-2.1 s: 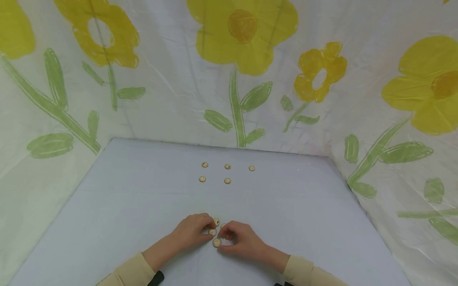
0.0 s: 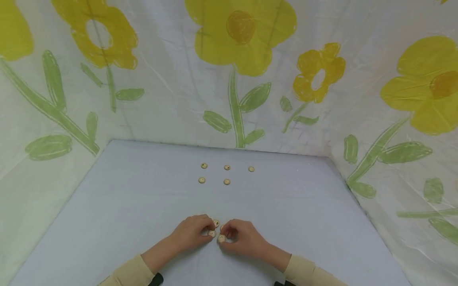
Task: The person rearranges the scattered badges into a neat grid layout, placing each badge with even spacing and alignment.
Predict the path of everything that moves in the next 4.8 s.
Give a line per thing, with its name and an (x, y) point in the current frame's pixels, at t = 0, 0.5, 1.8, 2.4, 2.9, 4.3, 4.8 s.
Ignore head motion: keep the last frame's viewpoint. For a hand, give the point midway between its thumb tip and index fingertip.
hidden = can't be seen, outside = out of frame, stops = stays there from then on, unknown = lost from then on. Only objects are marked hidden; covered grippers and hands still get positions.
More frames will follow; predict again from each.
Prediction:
round wooden badge: (221, 238) (227, 228) (240, 203) (245, 195) (248, 191) (252, 183) (252, 183)
right hand: (219, 239) (224, 228) (238, 204) (243, 196) (245, 192) (250, 184) (251, 184)

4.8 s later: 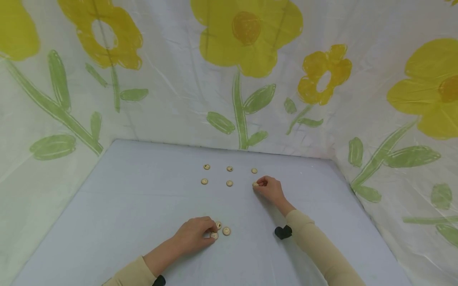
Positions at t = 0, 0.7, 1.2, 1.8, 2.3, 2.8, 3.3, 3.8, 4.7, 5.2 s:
right hand: (254, 185) (254, 186) (254, 186) (251, 190) (243, 199) (236, 208) (231, 218) (228, 224) (223, 230) (222, 231)

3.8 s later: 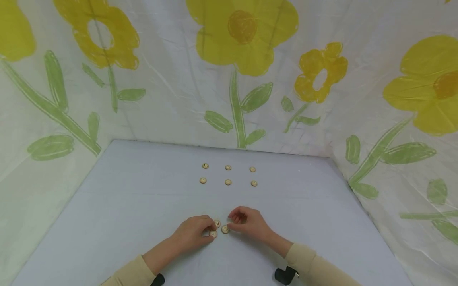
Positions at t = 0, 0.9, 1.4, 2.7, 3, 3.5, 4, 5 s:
round wooden badge: (225, 229) (225, 229) (225, 228) (219, 210) (215, 205) (208, 198) (202, 195) (201, 195)
round wooden badge: (213, 234) (213, 233) (213, 233) (211, 236) (209, 238) (207, 240) stops
left hand: (212, 234) (212, 234) (212, 234) (210, 237) (208, 238) (205, 241) stops
right hand: (226, 222) (222, 228) (221, 230) (216, 210) (211, 205) (204, 199) (199, 196) (197, 196)

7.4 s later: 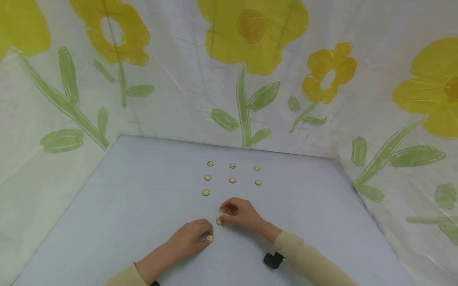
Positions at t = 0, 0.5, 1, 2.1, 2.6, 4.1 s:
round wooden badge with dark mark: (220, 221) (220, 221) (220, 221) (224, 214) (227, 208) (233, 194)
right hand: (217, 214) (217, 221) (216, 222) (221, 215) (224, 208) (230, 195)

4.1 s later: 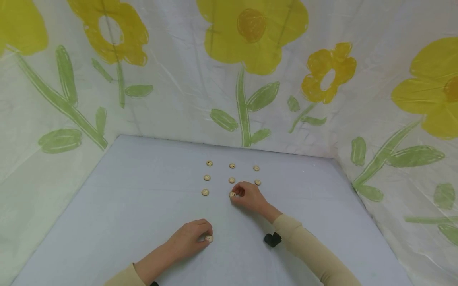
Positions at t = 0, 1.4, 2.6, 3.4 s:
right hand: (229, 195) (232, 198) (243, 218) (249, 229)

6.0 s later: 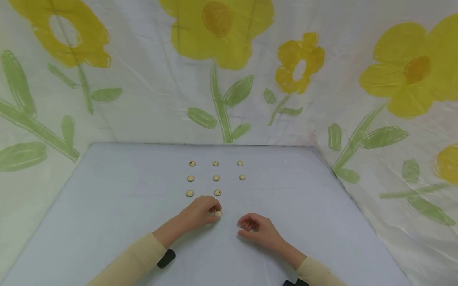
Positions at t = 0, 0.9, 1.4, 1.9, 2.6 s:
round wooden badge: (218, 214) (235, 199) (241, 195) (245, 194) (246, 194)
left hand: (217, 214) (234, 200) (239, 195) (243, 194) (243, 194)

